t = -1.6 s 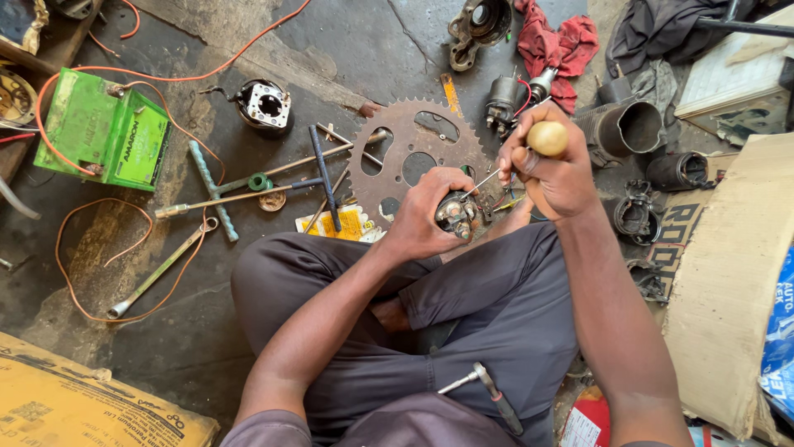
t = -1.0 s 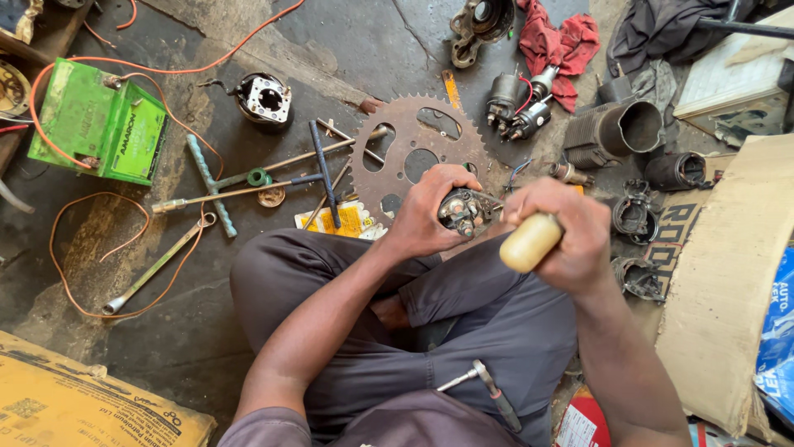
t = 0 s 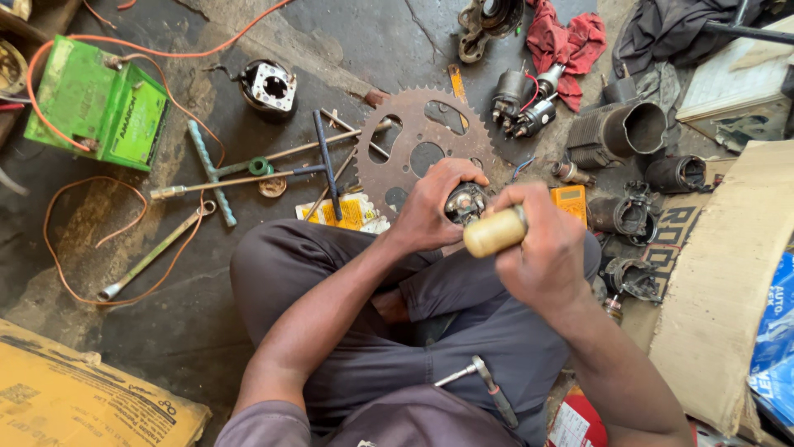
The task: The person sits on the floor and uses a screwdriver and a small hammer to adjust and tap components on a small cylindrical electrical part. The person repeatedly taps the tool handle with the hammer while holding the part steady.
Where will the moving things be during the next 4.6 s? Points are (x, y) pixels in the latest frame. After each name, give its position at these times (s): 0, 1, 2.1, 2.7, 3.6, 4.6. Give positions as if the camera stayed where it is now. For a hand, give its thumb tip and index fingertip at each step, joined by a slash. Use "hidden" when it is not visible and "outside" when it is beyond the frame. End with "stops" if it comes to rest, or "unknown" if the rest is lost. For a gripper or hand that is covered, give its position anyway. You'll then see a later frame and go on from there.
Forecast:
screwdriver with pale yellow handle: (499, 228) (556, 189) (475, 219) (546, 206) (522, 249) (546, 231)
right hand: (510, 223)/(504, 203) (548, 183)/(555, 168) (496, 217)/(490, 194) (520, 197)/(540, 194) (507, 228)/(526, 232) (529, 211)/(548, 217)

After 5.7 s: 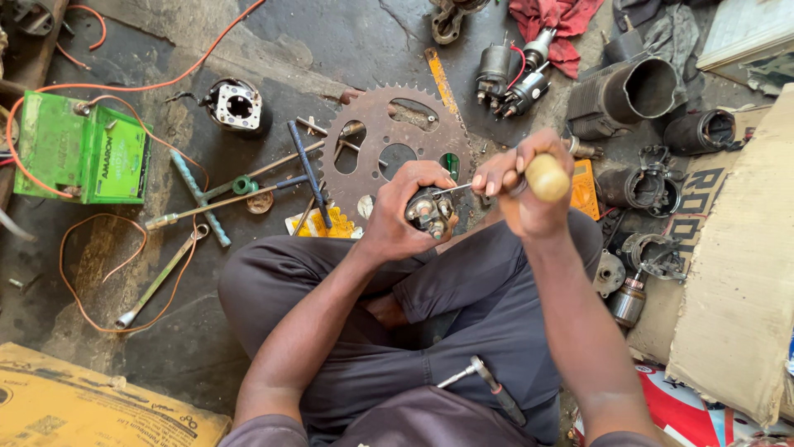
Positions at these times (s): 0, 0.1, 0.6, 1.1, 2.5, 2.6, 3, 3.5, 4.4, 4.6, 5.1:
screwdriver with pale yellow handle: (533, 179) (535, 204) (493, 271) (479, 285) (523, 199) (518, 183) (466, 146) (375, 192) (479, 277) (514, 238) (457, 221)
left hand: (454, 220)/(444, 184) (454, 220)/(444, 184) (456, 224)/(445, 186) (461, 225)/(446, 185) (452, 219)/(444, 185) (452, 220)/(442, 186) (452, 223)/(442, 185) (445, 235)/(434, 189) (457, 223)/(444, 183) stops
right hand: (512, 170)/(525, 166) (518, 181)/(528, 186) (477, 242)/(500, 247) (458, 255)/(484, 262) (494, 187)/(519, 181) (487, 180)/(511, 169) (468, 147)/(450, 135) (403, 194)/(374, 180) (466, 248)/(488, 250) (500, 216)/(513, 208) (469, 211)/(440, 197)

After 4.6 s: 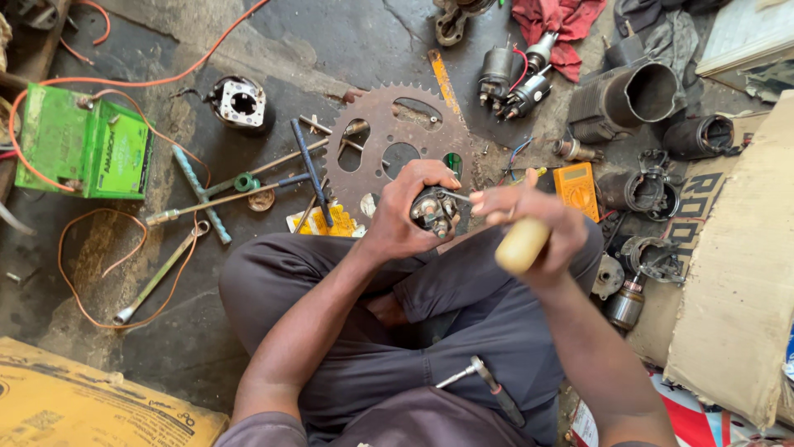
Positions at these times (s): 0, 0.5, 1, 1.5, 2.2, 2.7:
cylindrical starter solenoid: (434, 211) (422, 209) (440, 211) (450, 163) (456, 155) (439, 180)
screwdriver with pale yellow handle: (516, 238) (459, 220) (609, 176) (582, 172) (563, 171) (555, 173)
left hand: (453, 219)/(449, 183) (455, 223)/(444, 178) (473, 218)/(448, 164) (446, 158)/(454, 143) (448, 184)/(455, 133) (422, 188)/(457, 151)
right hand: (503, 216)/(515, 208) (471, 211)/(443, 196) (583, 172)/(598, 162) (563, 174)/(576, 163) (546, 169)/(559, 162) (539, 170)/(552, 166)

